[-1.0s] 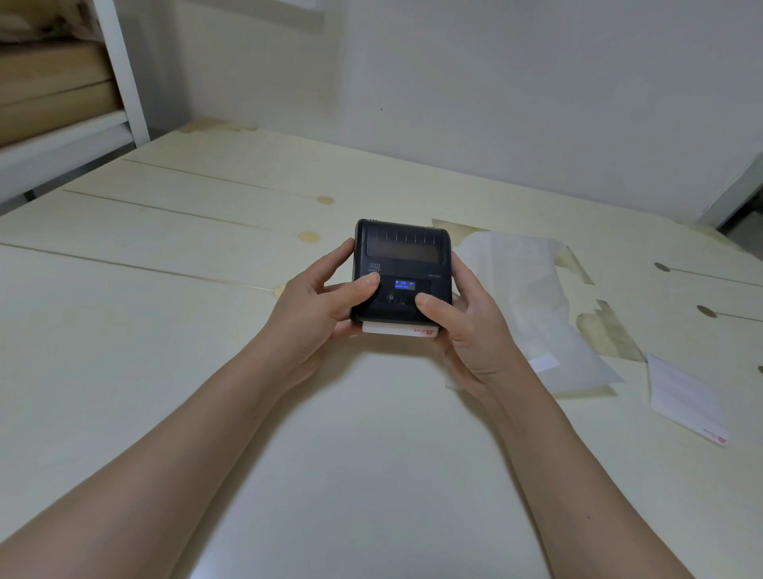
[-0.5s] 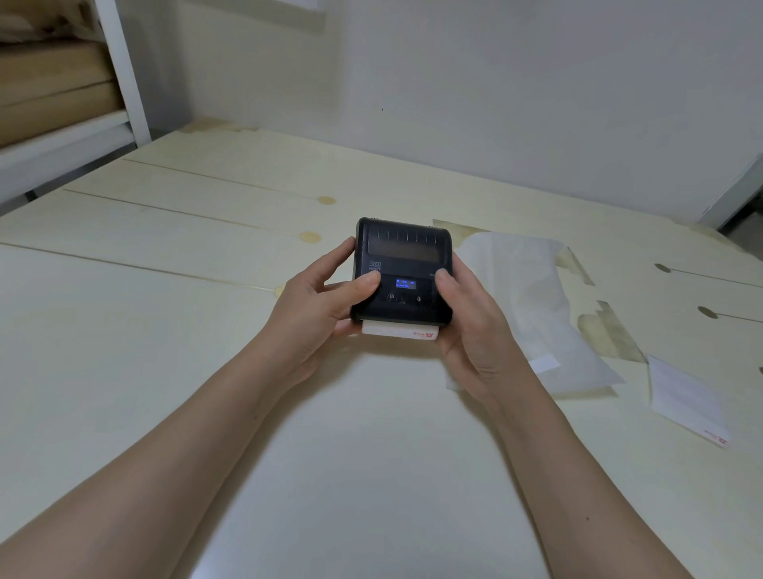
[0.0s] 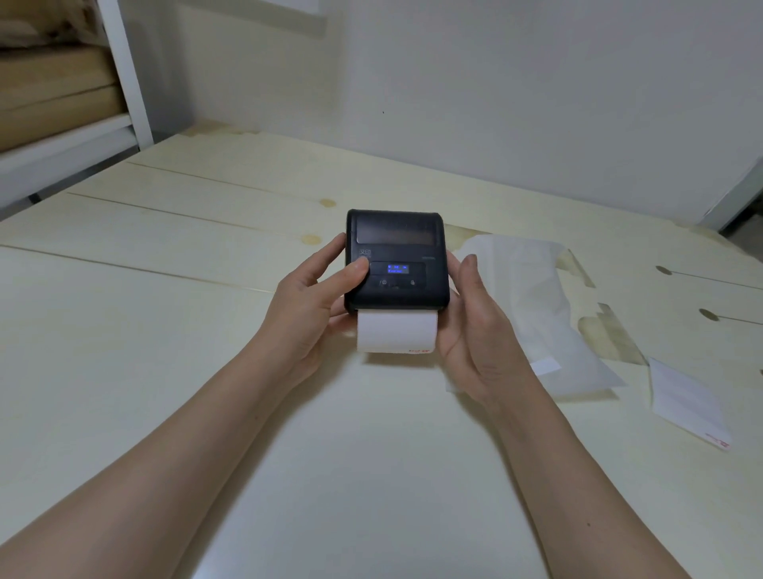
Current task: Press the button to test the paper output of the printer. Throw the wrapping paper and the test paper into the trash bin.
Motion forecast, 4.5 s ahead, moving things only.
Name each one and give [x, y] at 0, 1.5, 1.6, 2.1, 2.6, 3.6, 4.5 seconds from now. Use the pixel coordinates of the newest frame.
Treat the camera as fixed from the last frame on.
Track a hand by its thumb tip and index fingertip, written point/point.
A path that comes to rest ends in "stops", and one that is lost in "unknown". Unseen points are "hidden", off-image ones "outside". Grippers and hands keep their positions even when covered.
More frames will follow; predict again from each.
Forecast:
black portable printer: [397, 259] [367, 276] [368, 276] [361, 276] [361, 276] [361, 276] hidden
translucent white wrapping paper: [532, 315] [532, 315] [532, 315] [532, 315] [528, 319] [583, 444] outside
small white test paper slip: [688, 402] [688, 402] [688, 402] [688, 402] [727, 408] outside outside
left hand: [366, 265]/[355, 231] [335, 263]/[332, 253] [335, 264]/[328, 252] [467, 316]/[476, 285] [504, 324]/[459, 254] [582, 343]/[502, 276] outside
right hand: [456, 251]/[413, 246] [450, 281]/[428, 293] [449, 289]/[428, 297] [654, 375]/[698, 375] [680, 402]/[736, 391] [694, 463]/[710, 407] outside

